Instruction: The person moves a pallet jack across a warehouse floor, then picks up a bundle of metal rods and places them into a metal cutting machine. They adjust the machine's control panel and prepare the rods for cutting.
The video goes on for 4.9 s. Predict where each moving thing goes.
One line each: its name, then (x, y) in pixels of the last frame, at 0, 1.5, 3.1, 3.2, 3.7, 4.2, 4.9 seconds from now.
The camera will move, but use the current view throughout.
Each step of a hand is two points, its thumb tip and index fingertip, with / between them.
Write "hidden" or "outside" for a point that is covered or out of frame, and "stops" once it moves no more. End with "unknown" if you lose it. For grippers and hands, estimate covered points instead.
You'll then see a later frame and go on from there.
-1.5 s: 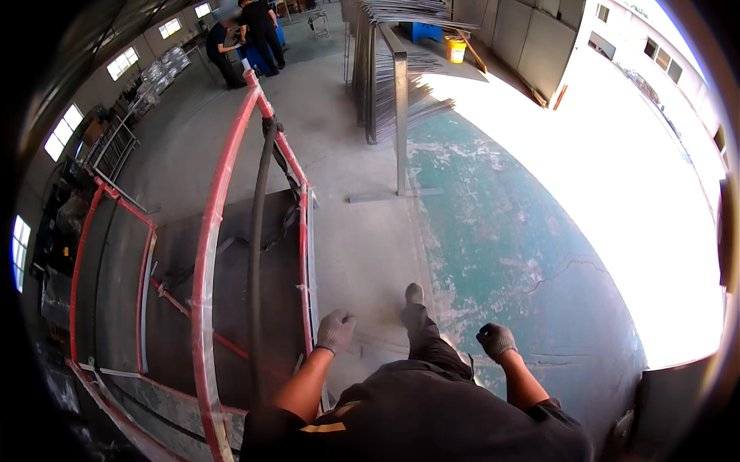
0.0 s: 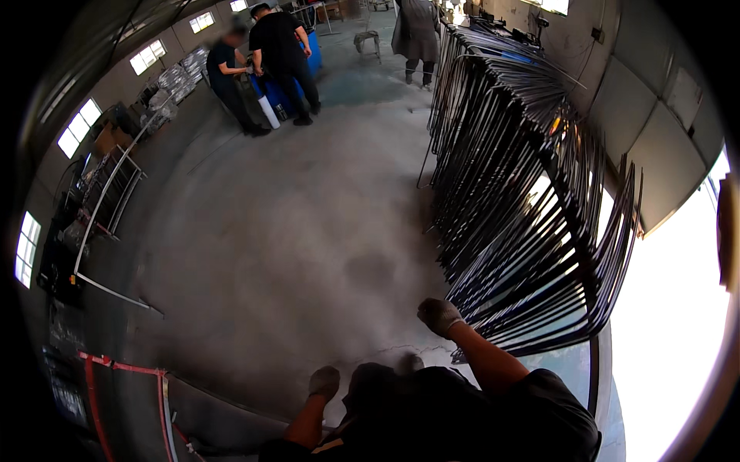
left hand: (337, 374)/(335, 374) (322, 168)/(321, 172) (364, 78)/(363, 81) (369, 73)/(369, 77) (375, 57)/(374, 61) (370, 56)/(370, 60) (359, 43)/(358, 45)
right hand: (419, 311)/(421, 306) (409, 150)/(414, 155) (423, 112)/(426, 115) (421, 79)/(423, 82) (429, 81)/(431, 83) (421, 63)/(423, 65) (415, 63)/(417, 65)

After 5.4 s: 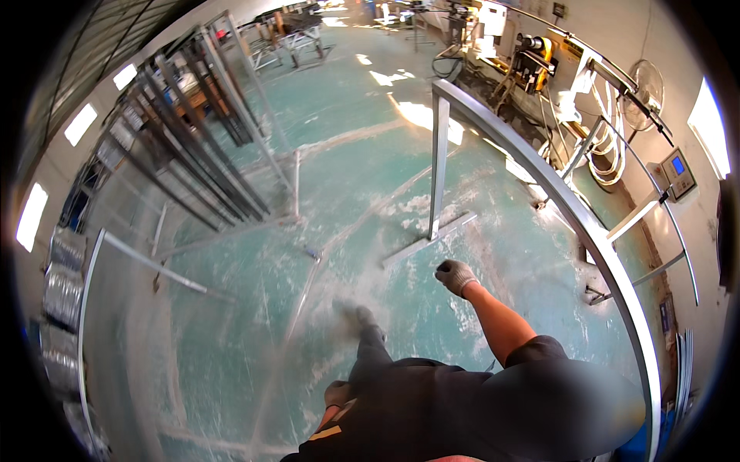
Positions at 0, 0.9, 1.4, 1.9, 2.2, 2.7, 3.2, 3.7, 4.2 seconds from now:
left hand: (348, 381)/(348, 382) (319, 251)/(318, 255) (307, 172)/(306, 177) (313, 146)/(314, 149) (308, 122)/(309, 126) (298, 74)/(298, 76) (301, 44)/(301, 45) stops
right hand: (440, 276)/(443, 273) (402, 178)/(406, 182) (427, 207)/(430, 210) (385, 128)/(389, 131) (353, 90)/(356, 92) (386, 126)/(388, 128) (326, 39)/(329, 40) stops

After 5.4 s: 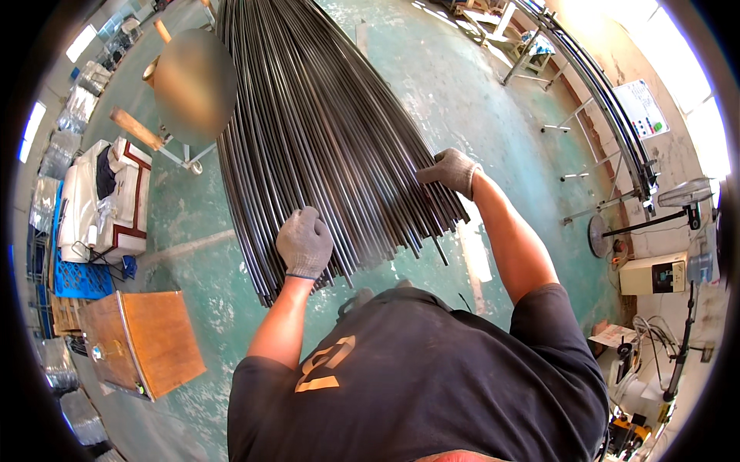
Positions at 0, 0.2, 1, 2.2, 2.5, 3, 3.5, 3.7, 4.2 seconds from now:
small bundle of long dark metal rods: (395, 118) (395, 115) (398, 115) (450, 266) (472, 317) (518, 385) (559, 413) (570, 420) (602, 418)
left hand: (314, 218)/(314, 220) (313, 217)/(314, 219) (317, 206)/(317, 208) (441, 205)/(443, 213) (455, 231)/(454, 235) (488, 254)/(486, 265) (572, 312)/(567, 321) (600, 330)/(594, 334) (645, 341)/(643, 342)
right hand: (422, 175)/(430, 179) (423, 170)/(423, 182) (443, 221)/(464, 246) outside (491, 371)/(490, 374) (533, 433)/(534, 435) (559, 447)/(559, 449) (553, 456)/(554, 457) (589, 435)/(588, 433)

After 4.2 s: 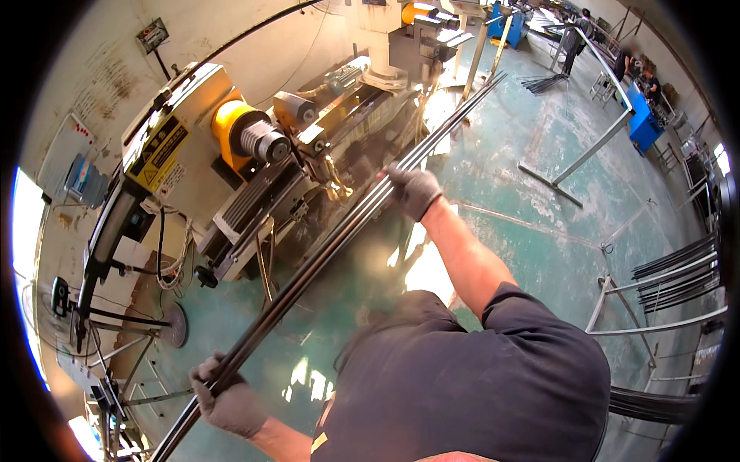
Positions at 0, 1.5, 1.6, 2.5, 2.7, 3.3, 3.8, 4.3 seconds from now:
small bundle of long dark metal rods: (345, 231) (350, 144) (354, 150) (360, 151) (366, 149) (368, 150) (364, 153) (352, 151)
left hand: (197, 384)/(199, 369) (196, 318)/(200, 310) (195, 324)/(200, 316) (199, 338)/(206, 332) (205, 333)/(211, 327) (207, 347)/(211, 338) (207, 328)/(212, 318) (198, 328)/(204, 324)
right hand: (391, 164)/(390, 165) (398, 94)/(396, 93) (400, 106)/(399, 101) (404, 97)/(404, 98) (422, 84)/(422, 87) (405, 102)/(405, 104) (406, 108)/(403, 98) (373, 112)/(375, 117)

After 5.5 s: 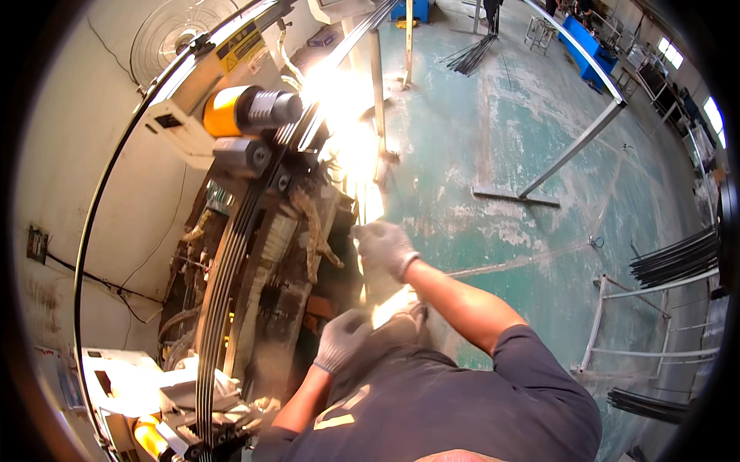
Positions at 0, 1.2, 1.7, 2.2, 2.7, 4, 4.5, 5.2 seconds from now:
small bundle of long dark metal rods: (222, 289) (339, 95) (348, 91) (351, 79) (358, 60) (387, 12) stops
left hand: (370, 321)/(369, 314) (358, 72)/(342, 76) (348, 92)/(346, 98) (342, 92)/(346, 99) (348, 82)/(350, 88) (357, 67)/(351, 71) (415, 111)/(417, 114) (435, 192)/(435, 199)
right hand: (359, 226)/(360, 239) (396, 81)/(398, 89) (361, 59)/(364, 69) (355, 62)/(357, 70) (363, 46)/(365, 54) (406, 37)/(408, 40) outside (335, 3)/outside

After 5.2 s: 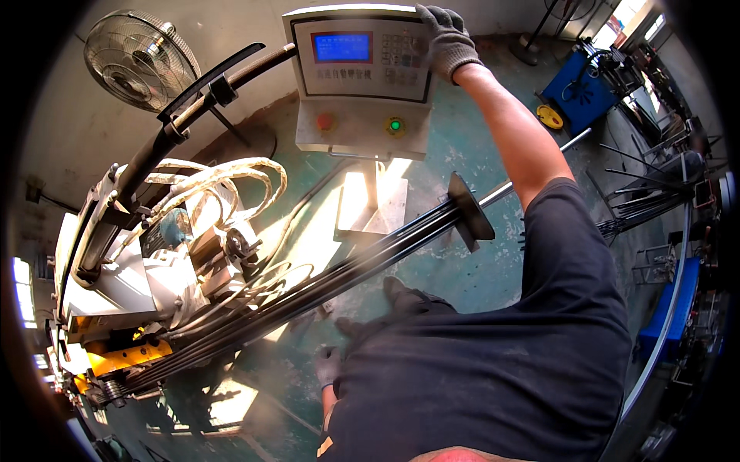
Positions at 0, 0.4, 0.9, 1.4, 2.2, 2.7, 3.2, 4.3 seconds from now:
right hand: (426, 41)/(422, 8) (408, 54)/(406, 10) (425, 40)/(415, 10) (428, 36)/(418, 10) (426, 34)/(417, 10) (419, 42)/(420, 10) (406, 43)/(411, 10) (406, 44)/(411, 12)

